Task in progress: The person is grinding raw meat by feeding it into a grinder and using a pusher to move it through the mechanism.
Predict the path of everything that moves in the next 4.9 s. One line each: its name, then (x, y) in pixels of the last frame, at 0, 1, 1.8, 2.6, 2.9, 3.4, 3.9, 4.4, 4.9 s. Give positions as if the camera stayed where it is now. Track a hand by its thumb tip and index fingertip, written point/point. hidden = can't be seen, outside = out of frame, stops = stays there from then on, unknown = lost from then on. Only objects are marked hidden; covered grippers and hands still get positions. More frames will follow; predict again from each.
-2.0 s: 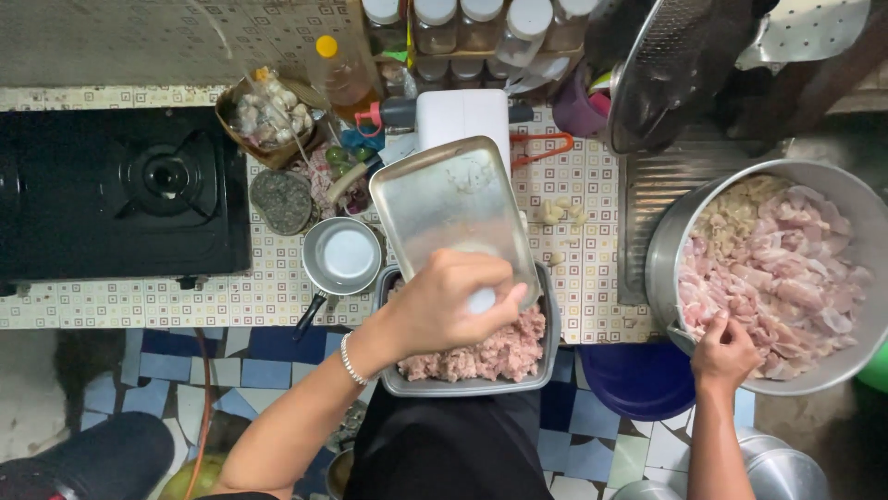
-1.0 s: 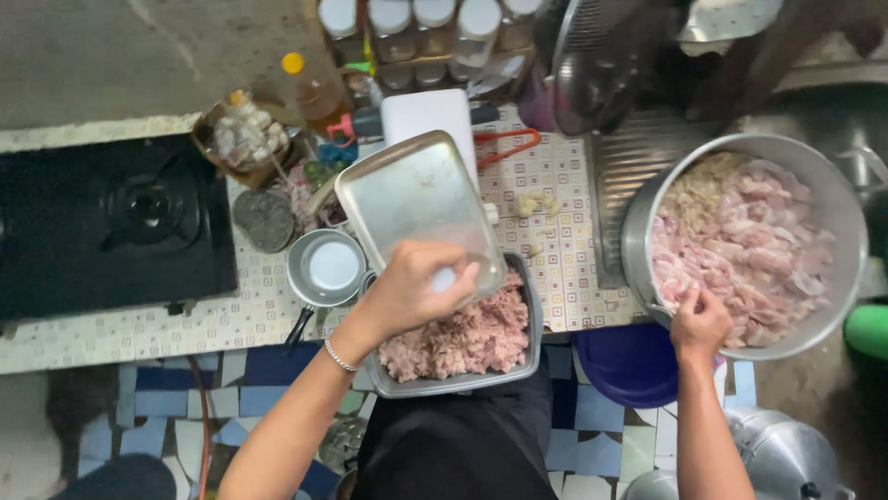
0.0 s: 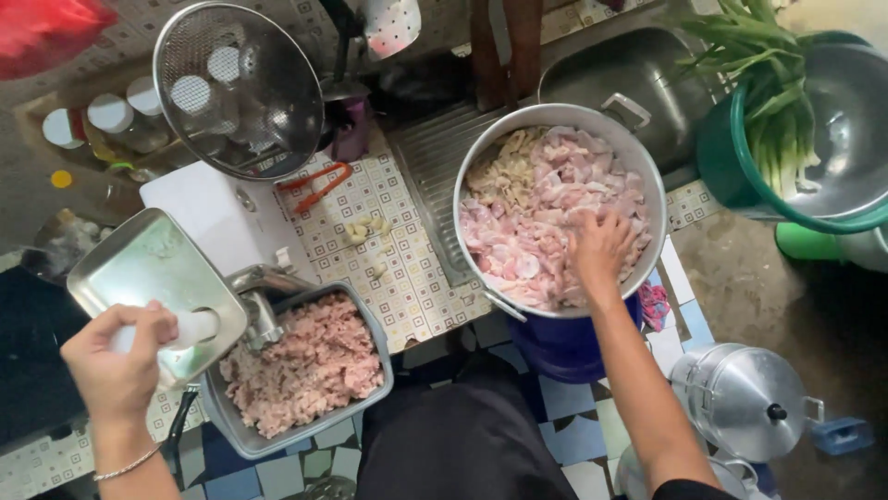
white plastic meat pusher: (166, 332) (163, 429) outside outside outside (122, 353) (145, 337) (164, 329) (161, 331)
long raw chicken strip: hidden (653, 215) (355, 237) (140, 336) hidden hidden hidden hidden hidden
left hand: (157, 304)/(169, 321) (105, 445)/(143, 486) outside outside outside (101, 332)/(120, 369) (128, 314)/(150, 344) (148, 302)/(170, 335) (150, 301)/(165, 342)
right hand: (569, 235)/(583, 220) (650, 216)/(638, 218) (348, 231)/(375, 212) (196, 306)/(204, 294) (393, 245)/(375, 215) (534, 267)/(534, 238) (528, 204)/(524, 188) (524, 162)/(513, 164) (523, 146)/(522, 140)

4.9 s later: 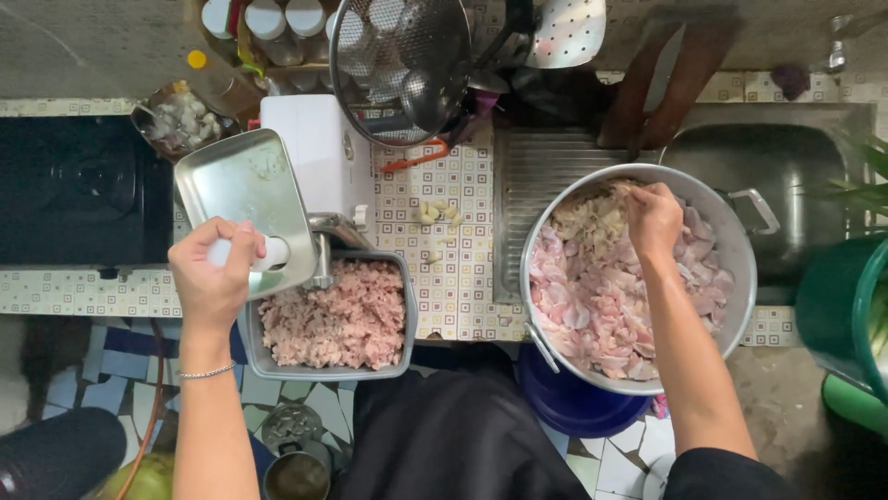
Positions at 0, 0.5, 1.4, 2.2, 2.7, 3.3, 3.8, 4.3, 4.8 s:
white plastic meat pusher: (250, 251) (228, 249) outside (136, 284) (177, 327) (172, 337) (168, 340) (165, 342) (169, 347)
yellowish chicken skin piece: (627, 190) (582, 211) (215, 234) hidden hidden hidden hidden hidden hidden
left hand: (250, 221)/(250, 264) (250, 222)/(243, 255) outside (117, 309)/(114, 342) (116, 360)/(114, 396) (113, 360)/(114, 398) (112, 370)/(107, 408) (135, 387)/(92, 424) (108, 367)/(112, 420)
right hand: (628, 199)/(630, 193) (597, 210)/(608, 201) (229, 245)/(229, 231) (613, 298)/(623, 286) (588, 318)/(599, 303) (570, 289)/(571, 291) (560, 301)/(562, 309) (545, 303)/(561, 310) (626, 284)/(629, 268)

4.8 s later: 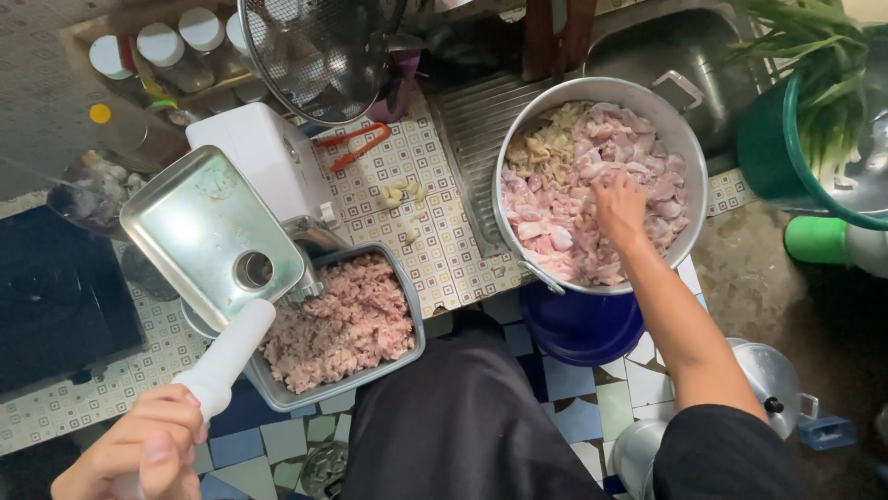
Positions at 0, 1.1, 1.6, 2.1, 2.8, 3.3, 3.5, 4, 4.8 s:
white plastic meat pusher: (208, 381) (200, 413) (188, 420) (201, 419) (196, 409) (120, 440) (46, 473) outside (121, 312)
thick raw chicken strip: hidden hidden hidden (606, 156) (620, 161) (457, 142) (294, 197) (204, 272) hidden
left hand: (155, 418)/(178, 469) (157, 448)/(190, 488) (151, 447)/(182, 488) (164, 456)/(199, 496) (166, 442)/(192, 482) (102, 481)/outside outside outside (126, 291)/(142, 344)
right hand: (600, 201)/(598, 186) (608, 195)/(613, 188) (603, 217)/(602, 189) (593, 191)/(596, 195) (629, 173)/(627, 157) (472, 155)/(472, 135) (315, 214)/(305, 185) (230, 280)/(204, 257) (441, 227)/(436, 206)

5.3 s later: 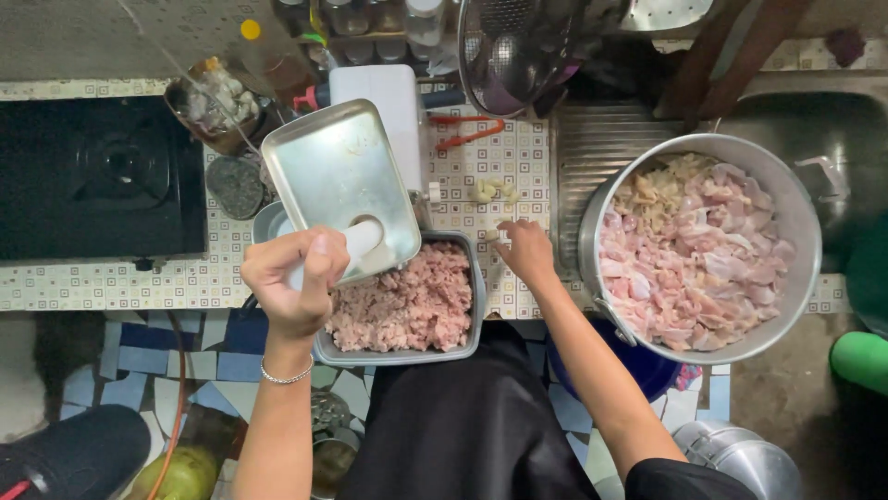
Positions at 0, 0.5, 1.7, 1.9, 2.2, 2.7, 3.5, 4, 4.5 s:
white plastic meat pusher: (340, 253) (340, 241) (305, 265) (191, 286) (160, 322) (285, 286) (359, 265) (377, 290) (377, 267)
peeled garlic clove: (491, 235) (492, 234) (480, 169) (427, 201) (344, 240) hidden hidden hidden hidden
left hand: (328, 230)/(326, 295) (307, 225)/(332, 274) (313, 237)/(331, 281) (77, 380)/(201, 371) (92, 392)/(194, 386) (285, 275)/(326, 298) (340, 253)/(356, 292) (321, 274)/(363, 303) (356, 246)/(377, 286)
right hand: (500, 247)/(501, 230) (491, 242)/(497, 230) (476, 178)/(481, 167) (433, 216)/(426, 198) (360, 241)/(356, 232) (563, 231)/(564, 201) (616, 274)/(615, 262) (612, 285)/(608, 270) (623, 277)/(614, 267)

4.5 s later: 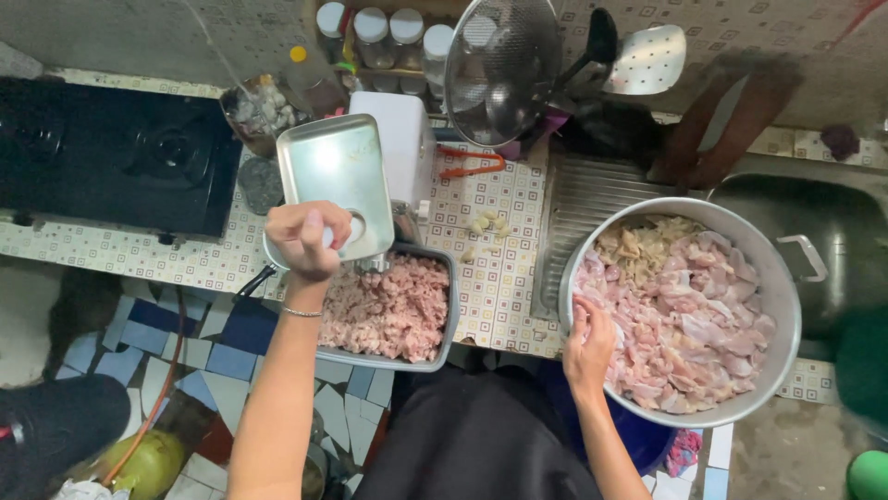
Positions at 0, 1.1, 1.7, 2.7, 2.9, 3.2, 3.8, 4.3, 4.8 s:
white plastic meat pusher: (333, 233) (284, 226) (199, 196) (230, 174) (205, 162) (229, 182) (306, 212) (312, 215) (179, 167)
left hand: (315, 208)/(334, 254) (298, 198)/(297, 247) (183, 174)/(204, 238) (184, 161)/(221, 220) (161, 156)/(205, 209) (229, 167)/(252, 214) (330, 199)/(309, 228) (335, 204)/(313, 234) (144, 167)/(183, 216)
right hand: (581, 308)/(576, 298) (582, 305)/(590, 310) (580, 301)/(586, 313) stops

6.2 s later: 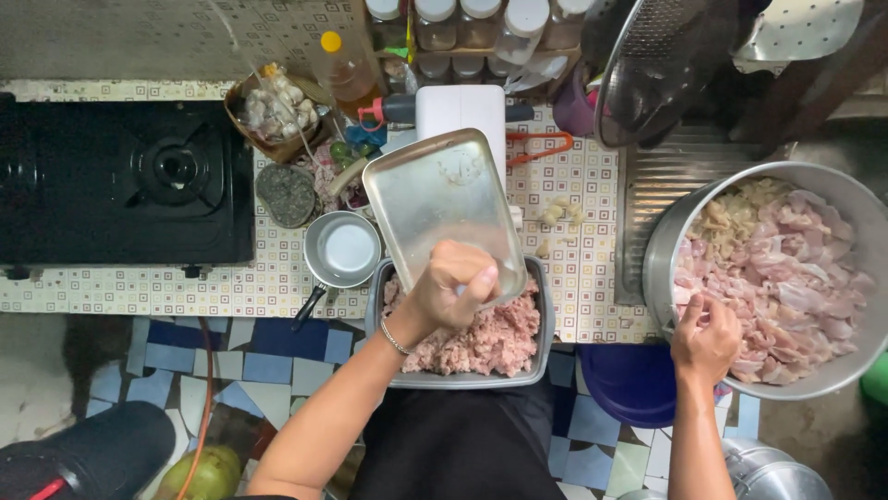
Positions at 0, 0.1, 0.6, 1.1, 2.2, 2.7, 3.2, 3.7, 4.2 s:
white plastic meat pusher: (463, 285) (448, 271) (375, 285) (385, 249) (358, 250) (364, 247) (438, 267) (381, 252) (454, 265)
left hand: (494, 270)/(479, 309) (481, 249)/(482, 290) (323, 330)/(364, 356) (348, 277)/(375, 320) (296, 291)/(328, 346) (315, 280)/(342, 331) (470, 240)/(455, 294) (352, 249)/(370, 318) (497, 237)/(457, 279)

